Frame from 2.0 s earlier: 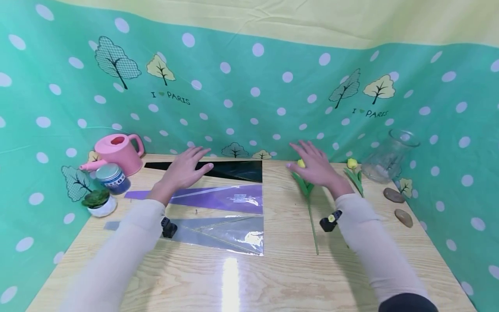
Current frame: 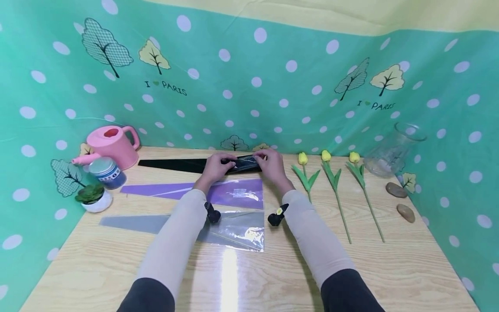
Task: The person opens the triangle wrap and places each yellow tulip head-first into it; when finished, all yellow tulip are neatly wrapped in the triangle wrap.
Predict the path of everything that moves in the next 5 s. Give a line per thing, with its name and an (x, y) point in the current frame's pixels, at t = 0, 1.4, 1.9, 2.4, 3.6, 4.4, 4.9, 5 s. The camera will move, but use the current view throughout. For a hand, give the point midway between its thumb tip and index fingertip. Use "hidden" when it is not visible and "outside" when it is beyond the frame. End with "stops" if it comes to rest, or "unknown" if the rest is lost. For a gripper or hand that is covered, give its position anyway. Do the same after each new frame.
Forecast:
yellow artificial tulip: (310, 196) (310, 197) (317, 189) (337, 152) (286, 156) (275, 161) (273, 168) (274, 168)
right hand: (252, 156) (308, 198) (316, 192) (325, 157) (280, 157) (267, 162) (283, 161) (290, 161)

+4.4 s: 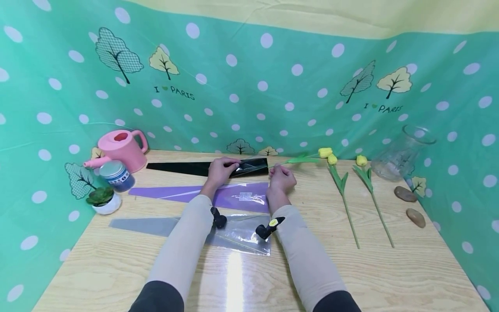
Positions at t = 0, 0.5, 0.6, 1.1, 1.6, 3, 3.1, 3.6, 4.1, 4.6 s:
yellow artificial tulip: (281, 164) (280, 171) (280, 171) (280, 170) (280, 169) (257, 169) (257, 169) (256, 173) stops
right hand: (273, 165) (289, 164) (296, 164) (304, 165) (305, 162) (281, 164) (280, 165) (286, 163) (297, 166) (295, 170)

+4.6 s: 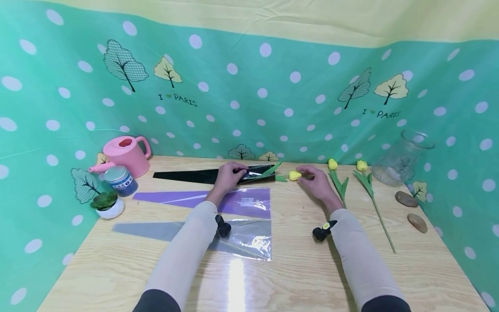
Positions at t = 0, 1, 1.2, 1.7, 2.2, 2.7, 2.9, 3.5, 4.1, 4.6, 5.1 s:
yellow artificial tulip: (256, 178) (245, 174) (242, 175) (237, 174) (232, 174) stops
left hand: (244, 170) (246, 169) (246, 169) (247, 169) (245, 168) (244, 168) (243, 167) (243, 167) (243, 167) (244, 182) (244, 196)
right hand: (296, 175) (284, 170) (279, 171) (274, 173) (268, 173) (263, 172) (265, 170) (273, 190) (265, 204) (267, 201) (268, 197)

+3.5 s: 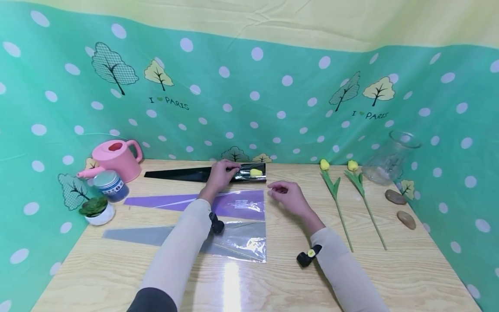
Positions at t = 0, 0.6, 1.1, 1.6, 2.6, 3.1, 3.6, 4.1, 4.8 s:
yellow artificial tulip: (337, 203) (337, 203) (337, 203) (337, 203) (337, 203) (337, 203) (337, 203) (335, 203) (340, 185)
left hand: (236, 169) (236, 169) (238, 184) (237, 198) stops
right hand: (266, 192) (259, 206) (261, 203) (261, 199) (277, 187) (329, 193) (341, 203) (338, 205) (337, 191)

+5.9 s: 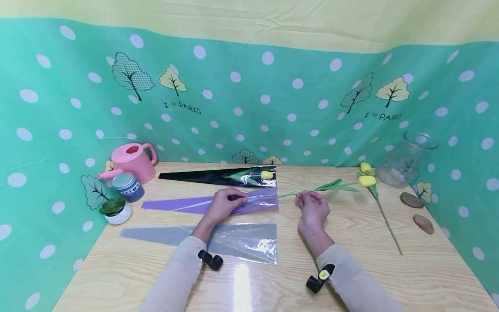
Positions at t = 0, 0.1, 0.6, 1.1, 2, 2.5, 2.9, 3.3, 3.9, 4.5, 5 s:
yellow artificial tulip: (316, 190) (311, 192) (300, 195) (292, 201) (293, 201) (287, 199) (281, 196) (271, 198) (265, 202) (265, 207) (265, 207)
right hand: (304, 192) (300, 194) (289, 198) (288, 198) (321, 191) (317, 189) (310, 187) (300, 191) (292, 197) (311, 181) (315, 198)

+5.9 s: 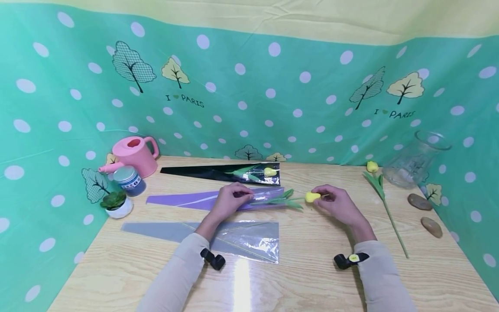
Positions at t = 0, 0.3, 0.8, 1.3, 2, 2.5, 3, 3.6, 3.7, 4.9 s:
yellow artificial tulip: (264, 203) (260, 199) (250, 200) (242, 201) (230, 201) (226, 199) stops
left hand: (251, 196) (251, 196) (252, 196) (252, 196) (252, 195) (251, 193) (250, 193) (240, 203) (243, 211) (248, 230)
right hand: (311, 198) (308, 193) (299, 196) (291, 198) (279, 200) (279, 198) (286, 215) (271, 240) (271, 240) (278, 231)

